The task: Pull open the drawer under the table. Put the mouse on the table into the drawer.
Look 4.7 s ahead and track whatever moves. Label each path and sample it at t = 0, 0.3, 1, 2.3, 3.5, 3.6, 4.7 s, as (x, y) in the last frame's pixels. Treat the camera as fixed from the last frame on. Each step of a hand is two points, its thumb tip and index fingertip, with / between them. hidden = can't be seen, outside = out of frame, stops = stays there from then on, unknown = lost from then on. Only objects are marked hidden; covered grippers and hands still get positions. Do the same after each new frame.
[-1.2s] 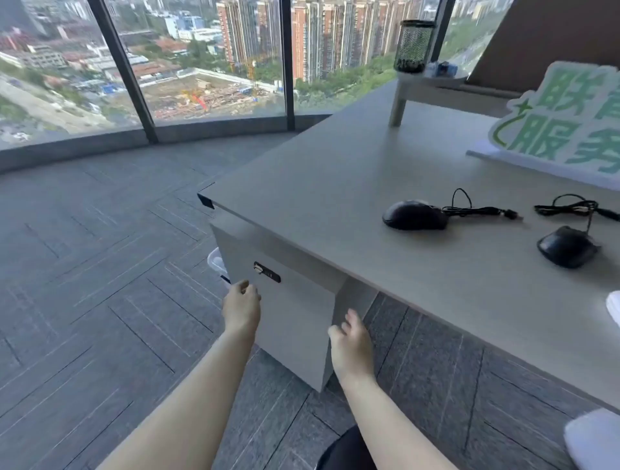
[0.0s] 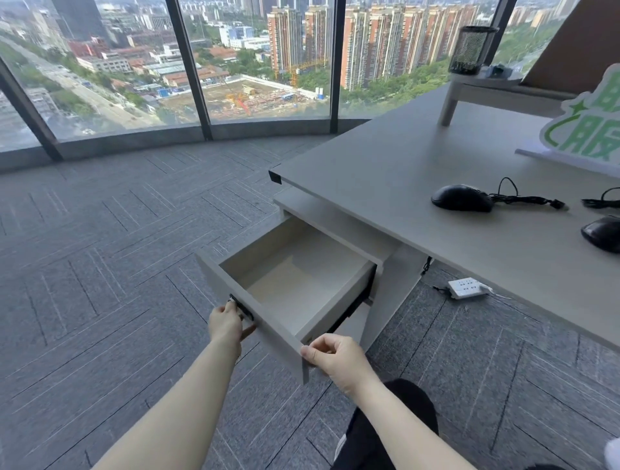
grey cabinet drawer: (289, 284) (271, 309) (339, 292) stops
black wired mouse: (462, 199) (462, 199) (462, 199) (344, 152) (275, 282) stops
black wired mouse: (603, 234) (603, 234) (603, 234) (603, 234) (603, 234) (603, 234) outside
white wireless mouse: outside outside outside (405, 223) (318, 294) stops
left hand: (232, 305)/(239, 307) (203, 326)/(212, 328) (412, 214)/(413, 201) (356, 159)/(341, 133) (312, 217)/(314, 211) (355, 197)/(361, 190) outside/(619, 163)
right hand: (296, 351)/(306, 360) (263, 391)/(276, 394) (525, 255)/(519, 241) (398, 228)/(402, 202) (357, 230)/(346, 226) (408, 209)/(396, 205) outside

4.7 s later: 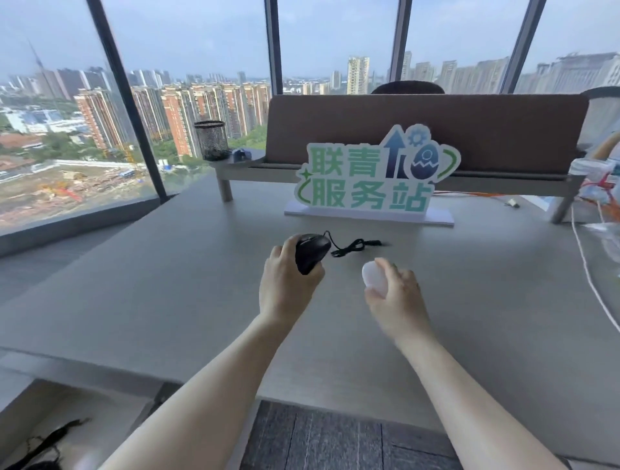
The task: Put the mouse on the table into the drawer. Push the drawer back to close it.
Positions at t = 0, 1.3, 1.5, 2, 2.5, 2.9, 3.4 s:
grey cabinet drawer: (77, 431) (77, 431) (77, 431) outside outside outside (45, 440)
black wired mouse: (311, 252) outside outside outside outside outside hidden
white wireless mouse: (375, 277) outside outside outside outside outside hidden
left hand: (318, 262)/(303, 235) outside outside outside outside outside (32, 455)/(35, 428)
right hand: (371, 288)/(376, 259) outside outside outside outside outside (110, 467)/(167, 401)

